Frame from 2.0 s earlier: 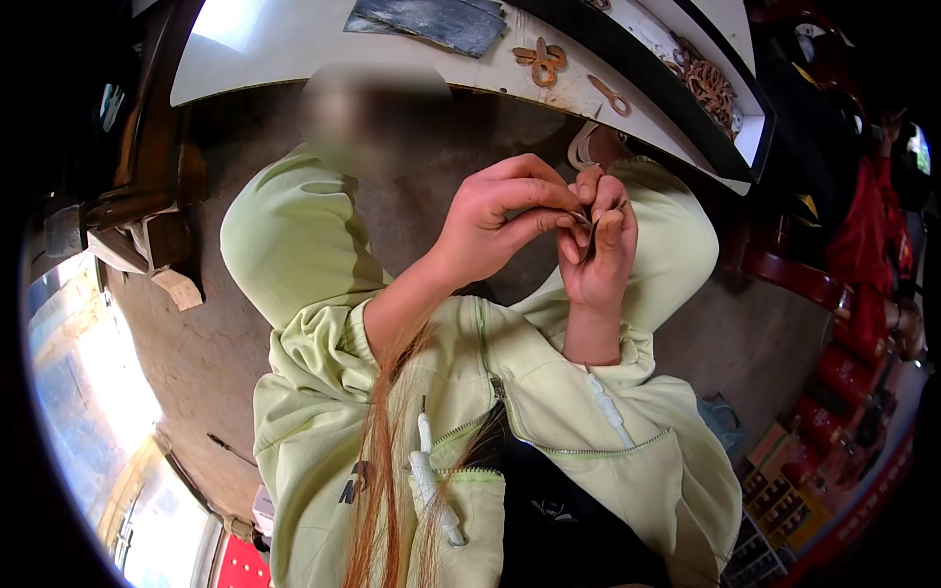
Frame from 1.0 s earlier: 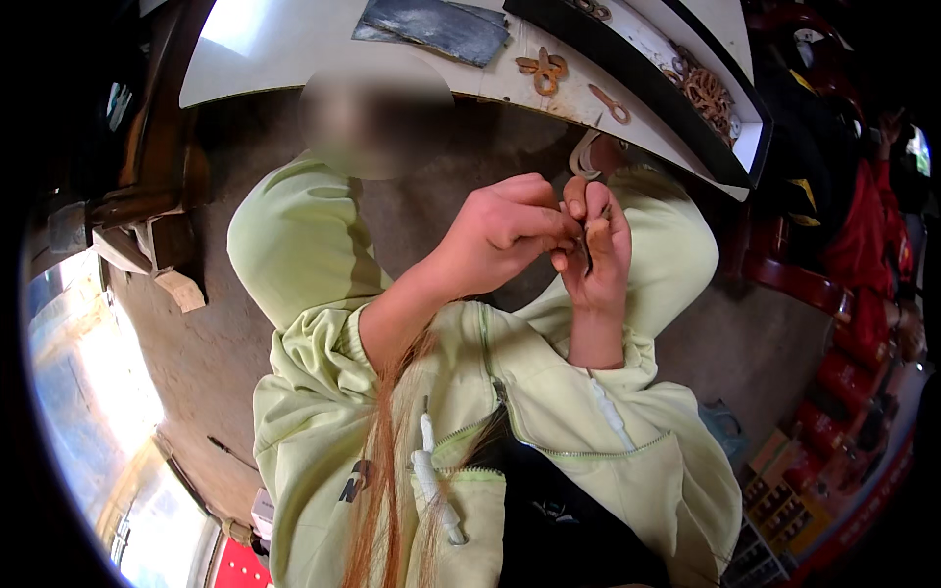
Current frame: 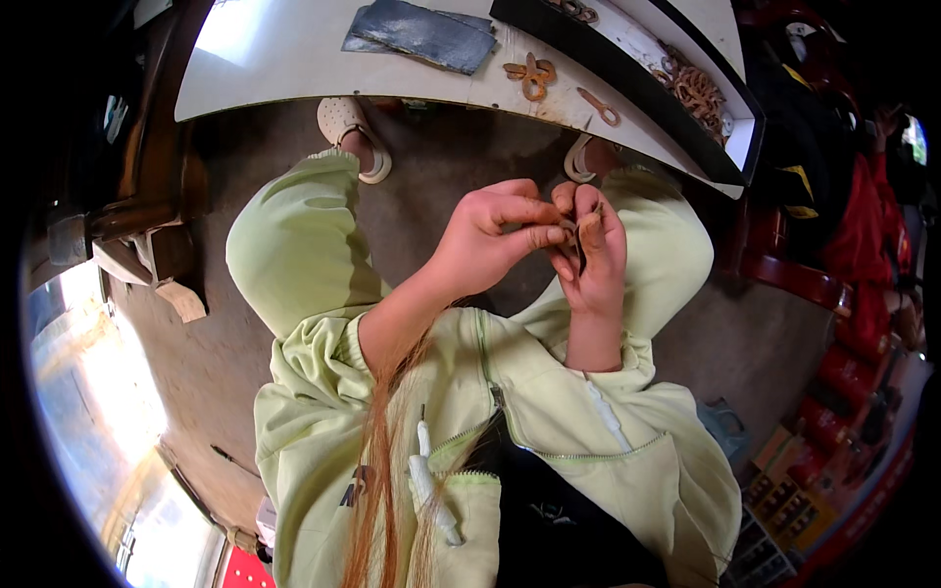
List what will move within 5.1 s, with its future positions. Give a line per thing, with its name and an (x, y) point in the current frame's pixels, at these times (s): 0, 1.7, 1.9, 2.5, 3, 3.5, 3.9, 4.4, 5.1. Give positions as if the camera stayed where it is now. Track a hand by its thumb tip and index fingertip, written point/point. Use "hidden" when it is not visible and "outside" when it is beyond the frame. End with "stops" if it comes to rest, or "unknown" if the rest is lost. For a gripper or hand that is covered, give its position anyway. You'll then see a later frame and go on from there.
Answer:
small wooden piece with ring end: (569, 234) (564, 210) (565, 211) (546, 195) (538, 195) stops
small folded sandpaper piece: (579, 253) (594, 214) (589, 216) (589, 209) (579, 213) stops
left hand: (557, 238)/(558, 227) (549, 196)/(560, 192) (548, 194)/(560, 191) (541, 190)/(542, 187) (534, 196)/(528, 191) (531, 195)/(527, 188) (529, 194)/(527, 186) (533, 201)/(531, 193) (534, 203)/(532, 196)
right hand: (592, 210)/(581, 219) (620, 191)/(602, 197) (608, 194)/(598, 199) (568, 194)/(579, 192) (554, 194)/(565, 197) (549, 197)/(561, 201) (546, 196)/(560, 200) (549, 196)/(563, 201) (554, 193)/(565, 199)

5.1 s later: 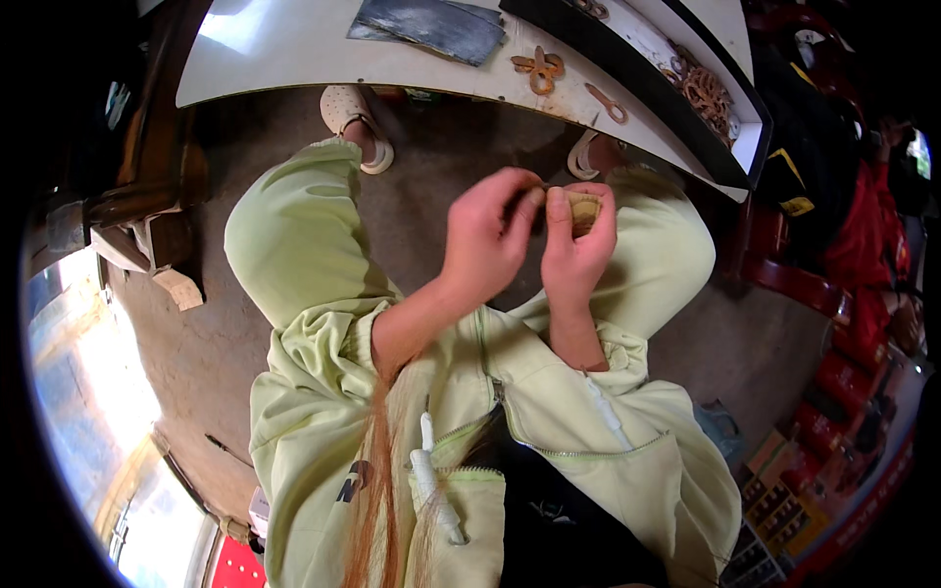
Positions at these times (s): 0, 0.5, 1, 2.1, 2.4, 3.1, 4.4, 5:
small wooden piece with ring end: (538, 191) (549, 200) (546, 197) (543, 191) (544, 192) (550, 196) (526, 174) (528, 184)
left hand: (538, 199)/(536, 192) (540, 187)/(544, 192) (535, 184)/(538, 184) (536, 191)/(536, 187) (536, 191)/(537, 186) (546, 188)/(550, 181) (524, 178)/(529, 171) (521, 182)/(527, 182)
right hand: (558, 189)/(570, 196) (579, 193)/(580, 194) (561, 198)/(573, 201) (554, 191)/(568, 197) (555, 192)/(567, 199) (575, 187)/(576, 185) (552, 184)/(564, 185) (545, 190)/(553, 191)

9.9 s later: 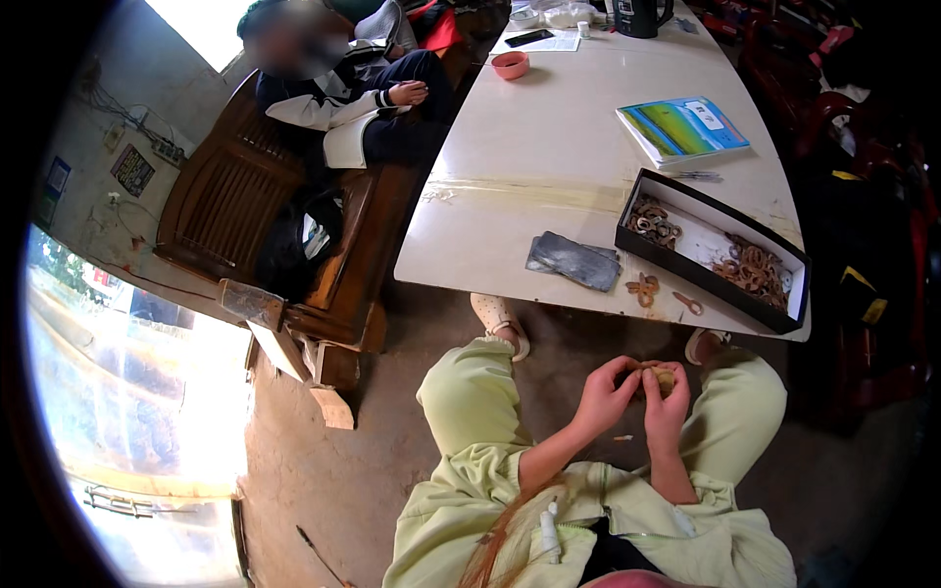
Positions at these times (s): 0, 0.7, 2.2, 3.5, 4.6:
small folded sandpaper piece: (663, 379) (573, 425) (665, 384) (674, 373) (667, 373)
left hand: (638, 374)/(640, 372) (638, 412)/(641, 405) (634, 371)/(638, 369) (614, 364)/(618, 341) (632, 382)/(632, 380)
right hand: (650, 371)/(656, 371) (567, 426)/(577, 417) (649, 371)/(658, 377) (663, 366)/(670, 367) (650, 370)/(666, 360)

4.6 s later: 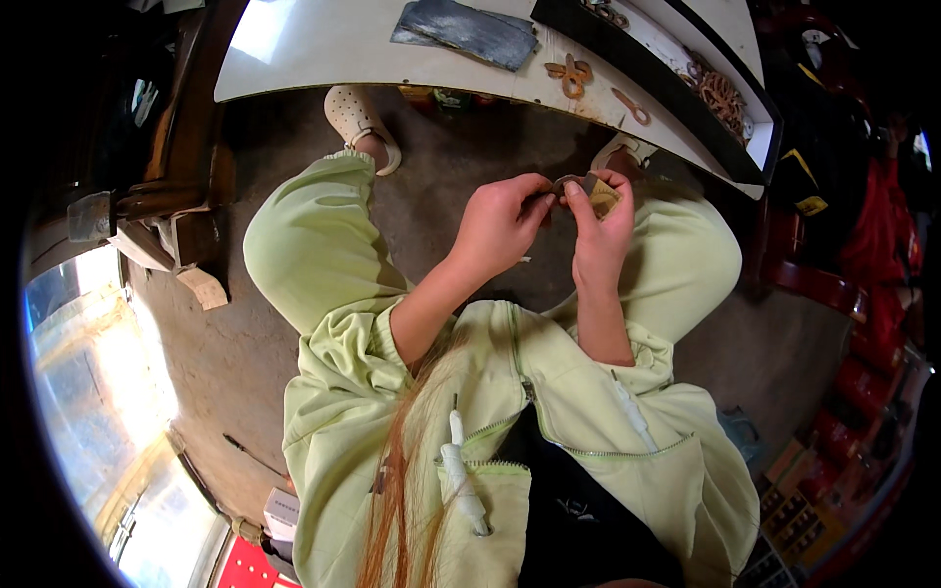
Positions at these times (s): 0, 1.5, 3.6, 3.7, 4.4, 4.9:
small wooden piece with ring end: (560, 188) (595, 185) (498, 154) (503, 154) (572, 133) (539, 134)
small folded sandpaper piece: (595, 193) (627, 206) (605, 208) (610, 210) (573, 178) (536, 163)
left hand: (548, 199)/(546, 196) (560, 196)/(568, 196) (505, 151)/(501, 142) (510, 151)/(504, 141) (555, 169)/(569, 148) (531, 168)/(536, 149)
right hand: (573, 186)/(594, 175) (616, 192)/(632, 184) (622, 220)/(603, 198) (627, 222)/(606, 200) (593, 190)/(591, 168) (568, 179)/(559, 146)

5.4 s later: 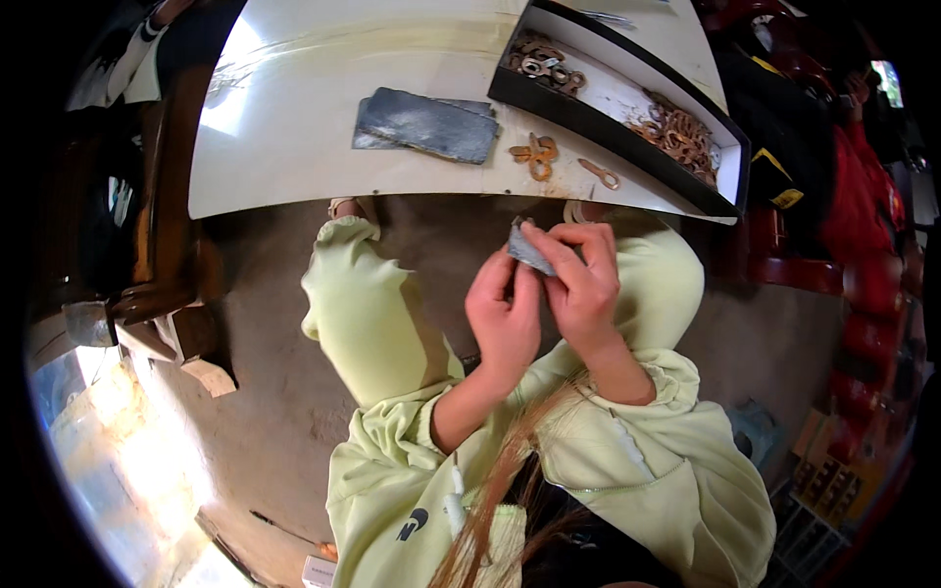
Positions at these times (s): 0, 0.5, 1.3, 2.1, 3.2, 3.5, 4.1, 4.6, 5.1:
small wooden piece with ring end: (526, 225) (524, 223) (530, 221) (530, 233) (512, 237) (513, 231) (519, 231) (526, 238) (544, 237)
small folded sandpaper piece: (529, 250) (534, 249) (544, 251) (585, 228) (578, 234) (577, 236) (578, 250) (575, 256) (578, 261)
left hand: (525, 262)/(525, 240) (523, 261)/(520, 240) (532, 264)/(529, 239) (524, 252)/(522, 221) (539, 258)/(535, 233) (541, 260)/(534, 235) (542, 259)/(539, 239) (545, 265)/(541, 256) (558, 265)/(552, 257)
right hand: (548, 261)/(535, 225) (545, 259)/(535, 225) (551, 259)/(546, 227) (572, 241)/(572, 220) (565, 244)/(575, 240) (569, 242)/(569, 218) (571, 243)/(565, 226) (575, 245)/(569, 237) (589, 234)/(586, 237)

